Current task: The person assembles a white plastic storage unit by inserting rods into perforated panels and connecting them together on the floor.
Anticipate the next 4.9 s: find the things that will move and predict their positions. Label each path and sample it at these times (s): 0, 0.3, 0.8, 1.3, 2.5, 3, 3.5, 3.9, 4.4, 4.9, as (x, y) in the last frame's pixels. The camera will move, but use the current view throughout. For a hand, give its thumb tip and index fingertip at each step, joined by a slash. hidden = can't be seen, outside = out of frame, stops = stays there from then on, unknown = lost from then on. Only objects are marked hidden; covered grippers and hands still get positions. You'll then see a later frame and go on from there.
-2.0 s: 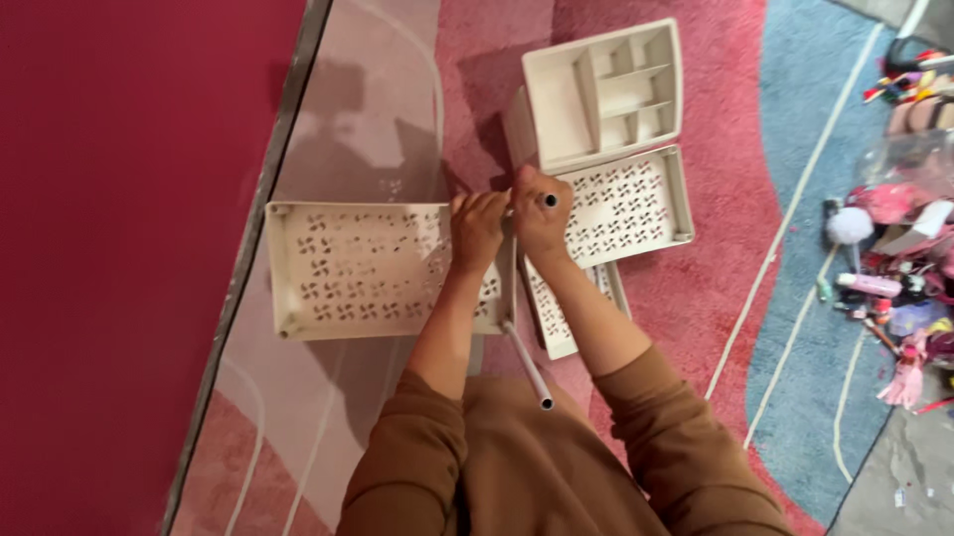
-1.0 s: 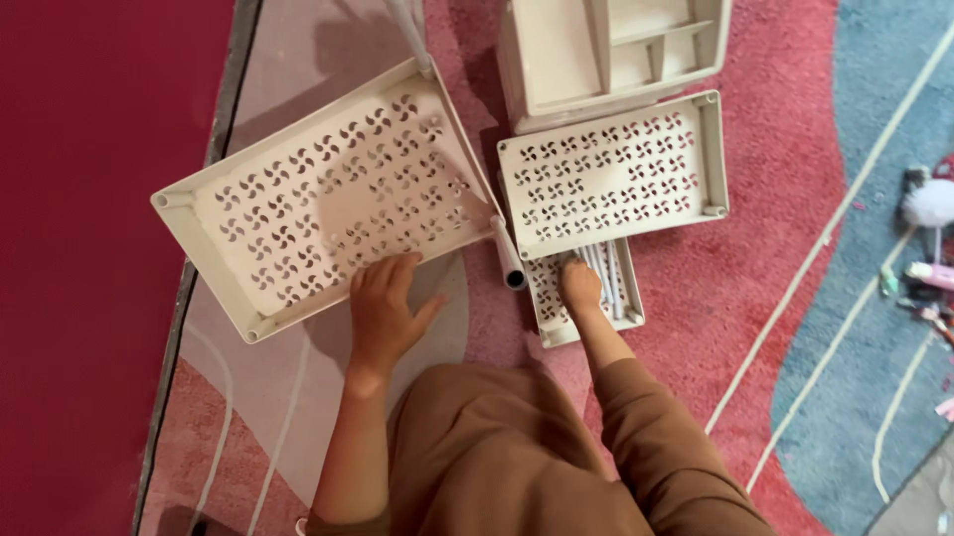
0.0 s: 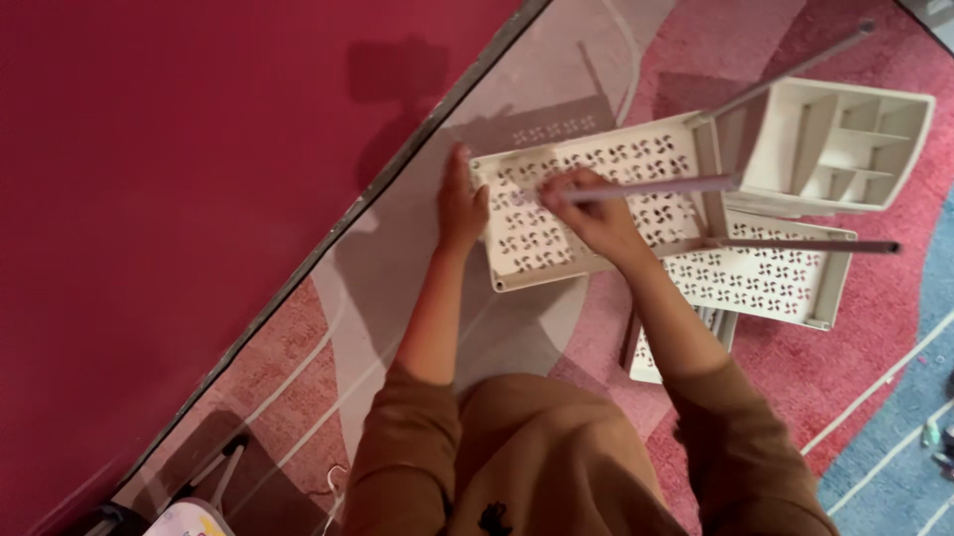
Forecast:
white perforated tray: (599, 201) (602, 190) (600, 193) (600, 194) (560, 180) (567, 178) (567, 178) (567, 178) (573, 175) (562, 176)
white tube rod: (787, 71) (796, 56) (789, 53) (790, 61) hidden hidden hidden (707, 79) (685, 74) (705, 63)
white tube rod: (626, 189) (538, 112) (509, 143) (468, 146) (379, 125) (412, 130) (412, 130) (412, 130) (439, 124) (442, 130)
white tube rod: hidden hidden hidden hidden hidden hidden (652, 366) (609, 285) (512, 223) (487, 294)
left hand: (484, 185)/(462, 145) (481, 175)/(461, 141) (474, 176)/(463, 144) (471, 176)/(466, 152) (469, 226)/(442, 206) (660, 334)/(678, 326) (644, 324)/(635, 292) (580, 305)/(562, 277) (480, 284)/(476, 251) (471, 280)/(468, 271)
right hand: (549, 201)/(552, 192) (480, 138)/(487, 132) (464, 158)/(477, 152) (455, 164)/(454, 137) (633, 316)/(629, 314) (644, 342)/(645, 347) (677, 402)/(678, 401) (625, 330)/(623, 315) (476, 264)/(475, 256) (474, 280)/(474, 273)

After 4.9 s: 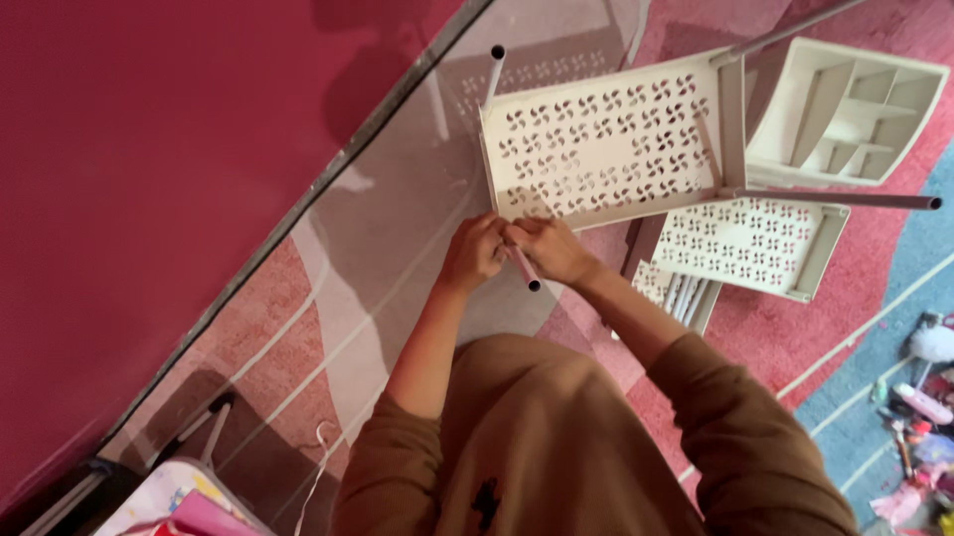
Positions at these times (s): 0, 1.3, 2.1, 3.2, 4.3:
white perforated tray: (611, 141) (626, 170) (662, 178) (450, 270) (450, 270)
white perforated tray: (745, 243) (745, 243) (765, 259) (858, 216) (697, 141)
white tube rod: (797, 25) (771, 84) (767, 60) hidden hidden
white tube rod: (492, 80) (469, 69) (413, 34) (477, 49) hidden
white tube rod: (522, 262) (581, 277) (507, 259) (420, 263) (420, 263)
left hand: (504, 246)/(503, 236) (478, 217)/(489, 233) (505, 235)/(451, 220) (416, 197)/(430, 173) (455, 131)/(476, 108)
right hand: (510, 247)/(511, 238) (443, 252)/(457, 249) (706, 304)/(701, 291) (712, 365)/(670, 317) (568, 243)/(561, 234)

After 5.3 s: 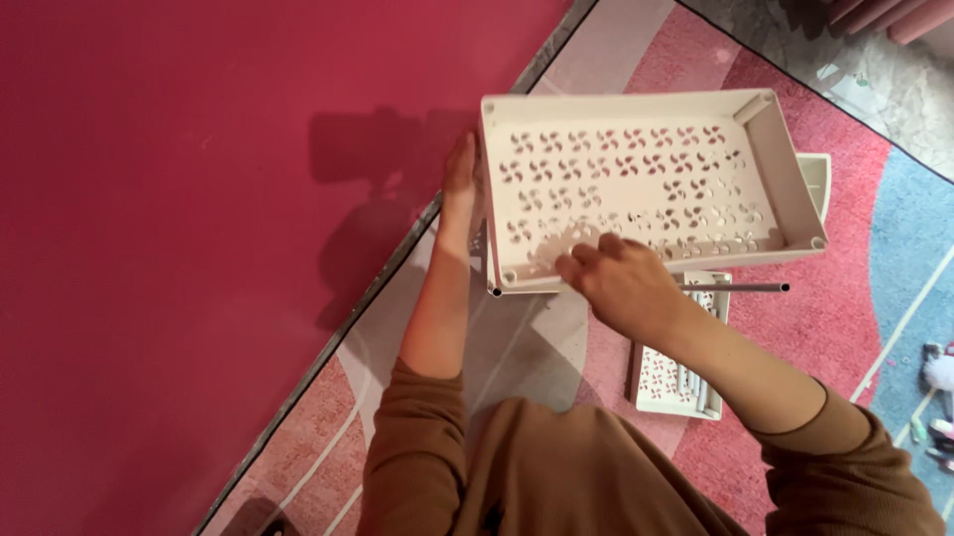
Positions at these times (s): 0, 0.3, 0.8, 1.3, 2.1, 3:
white perforated tray: (644, 188) (655, 187) (671, 188) (649, 199) (678, 169) (668, 191)
left hand: (469, 134)/(493, 124) (495, 147)/(497, 125) (492, 141)/(502, 120) (492, 139)/(500, 116) (510, 135)/(518, 123) (499, 129)/(507, 115)
right hand: (594, 276)/(574, 266) (579, 287)/(574, 281) (585, 298)/(579, 288) (548, 192)/(547, 150) (554, 75)/(557, 75) (519, 117)/(520, 104)

